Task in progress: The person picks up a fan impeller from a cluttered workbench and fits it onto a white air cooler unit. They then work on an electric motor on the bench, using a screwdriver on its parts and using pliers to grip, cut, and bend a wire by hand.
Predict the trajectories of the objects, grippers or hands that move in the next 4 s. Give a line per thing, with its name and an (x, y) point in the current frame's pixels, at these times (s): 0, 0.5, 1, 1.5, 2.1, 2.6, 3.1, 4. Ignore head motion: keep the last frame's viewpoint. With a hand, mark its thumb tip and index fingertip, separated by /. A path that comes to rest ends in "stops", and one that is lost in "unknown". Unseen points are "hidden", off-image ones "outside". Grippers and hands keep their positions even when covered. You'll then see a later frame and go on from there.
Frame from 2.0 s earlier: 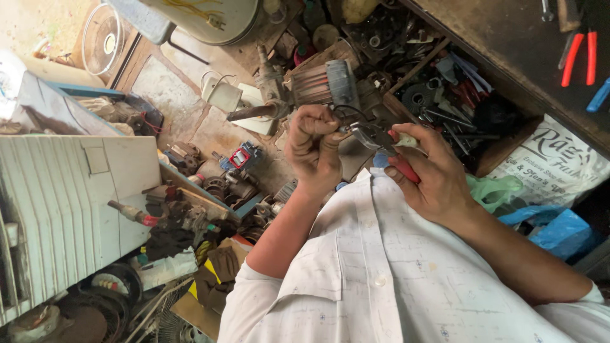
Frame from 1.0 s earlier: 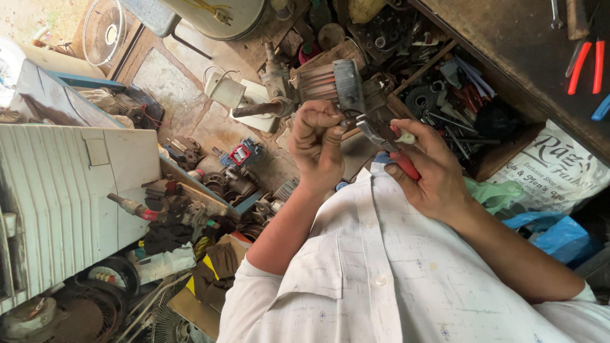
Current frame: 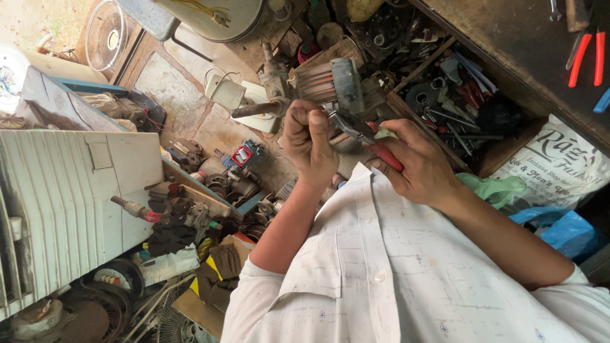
pliers with red and cream handles: (368, 137) (399, 133) (401, 116) (372, 120) (414, 79) (409, 75) (400, 67) (379, 108)
short black wire: (330, 114) (362, 137) (375, 125) (377, 120) (379, 113) (383, 107) (369, 104) (358, 129)
left hand: (316, 114)/(319, 126) (335, 112)/(338, 126) (364, 111)/(364, 124) (364, 103)/(369, 114) (366, 111)/(364, 115) (372, 102)/(370, 106) (362, 100)/(367, 104) (361, 109)/(359, 109)
right hand: (373, 164)/(372, 144) (380, 155)/(379, 138) (376, 123)/(386, 114) (363, 125)/(380, 116) (380, 120)/(380, 111) (375, 108)/(381, 108) (375, 111)/(375, 105) (374, 110)/(377, 99)

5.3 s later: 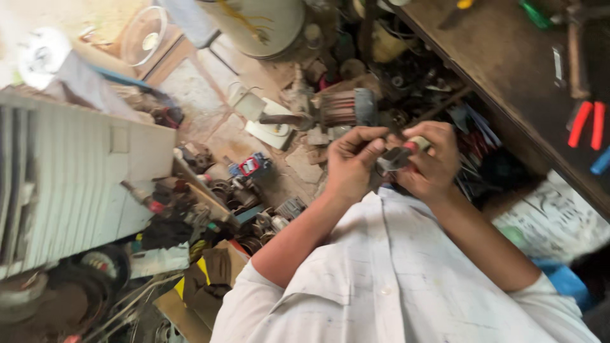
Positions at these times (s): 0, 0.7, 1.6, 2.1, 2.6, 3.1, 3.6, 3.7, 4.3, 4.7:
pliers with red and cream handles: (402, 154) (421, 140) (395, 158) (371, 148) (344, 147) (338, 153) (359, 147) (358, 146) (356, 145) (353, 150)
short black wire: hidden (377, 135) (367, 128) (344, 127) (325, 138) (307, 126) (325, 136) (325, 134) (325, 136) (316, 129)
left hand: (383, 143)/(387, 135) (359, 132)/(356, 126) (355, 129)/(355, 130) (336, 112)/(345, 117) (300, 101)/(311, 103) (273, 90)/(284, 95) (303, 100)/(314, 101) (304, 102)/(315, 102) (305, 105)/(314, 108) (290, 98)/(299, 98)
right hand: (392, 154)/(401, 140) (404, 169)/(405, 154) (388, 187)/(394, 168) (373, 175)/(376, 158) (353, 170)/(355, 151) (351, 176)/(348, 156) (362, 175)/(365, 148) (364, 171)/(365, 143) (360, 175)/(360, 153) (352, 181)/(354, 157)

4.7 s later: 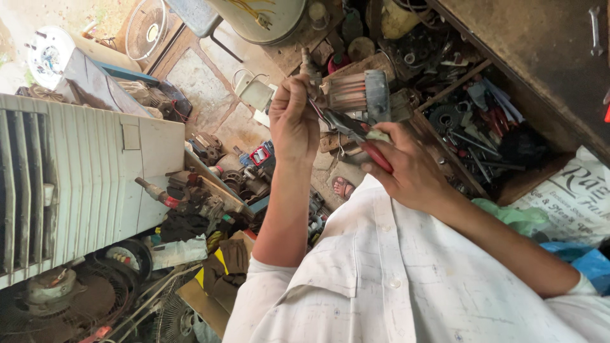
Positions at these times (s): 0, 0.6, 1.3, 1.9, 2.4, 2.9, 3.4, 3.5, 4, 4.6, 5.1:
pliers with red and cream handles: (361, 136) (509, 58) (549, 54) stops
short black wire: (322, 115) (362, 139) (381, 156) (369, 157) (352, 158) (331, 164) (345, 150) (348, 151) (296, 147) (336, 152) (327, 196)
left hand: (294, 85)/(303, 83) (340, 109)/(343, 111) (379, 128)/(377, 125) (350, 116)/(348, 114) (305, 101)/(309, 112) (286, 114)/(291, 118) (309, 109)/(310, 113) (307, 107)/(308, 113) (257, 120)/(271, 123) (319, 144)/(335, 149) (312, 203)/(332, 219)
right hand: (362, 167)/(363, 142) (483, 71)/(508, 60) (380, 146)/(387, 139) (339, 126)/(350, 123) (306, 128)/(321, 130) (293, 146)/(308, 145) (308, 133)/(316, 127) (310, 133)/(319, 128) (337, 176)/(358, 170) (346, 176)/(342, 171) (343, 219)/(353, 211)

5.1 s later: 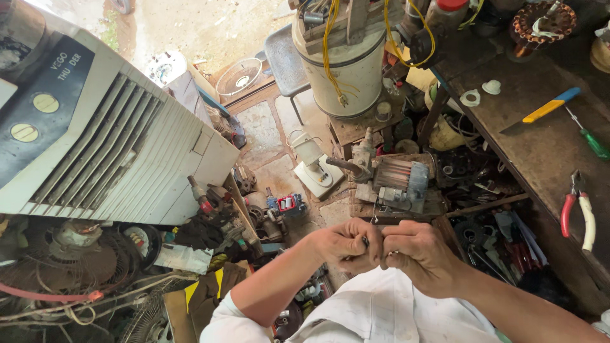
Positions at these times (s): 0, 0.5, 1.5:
short black wire: (374, 240) (378, 272) (425, 223)
left hand: (360, 240)/(369, 262) (372, 284)/(362, 287) (419, 238)/(427, 222)
right hand: (385, 260)/(390, 262) (388, 284)/(377, 268) (427, 234)/(427, 231)

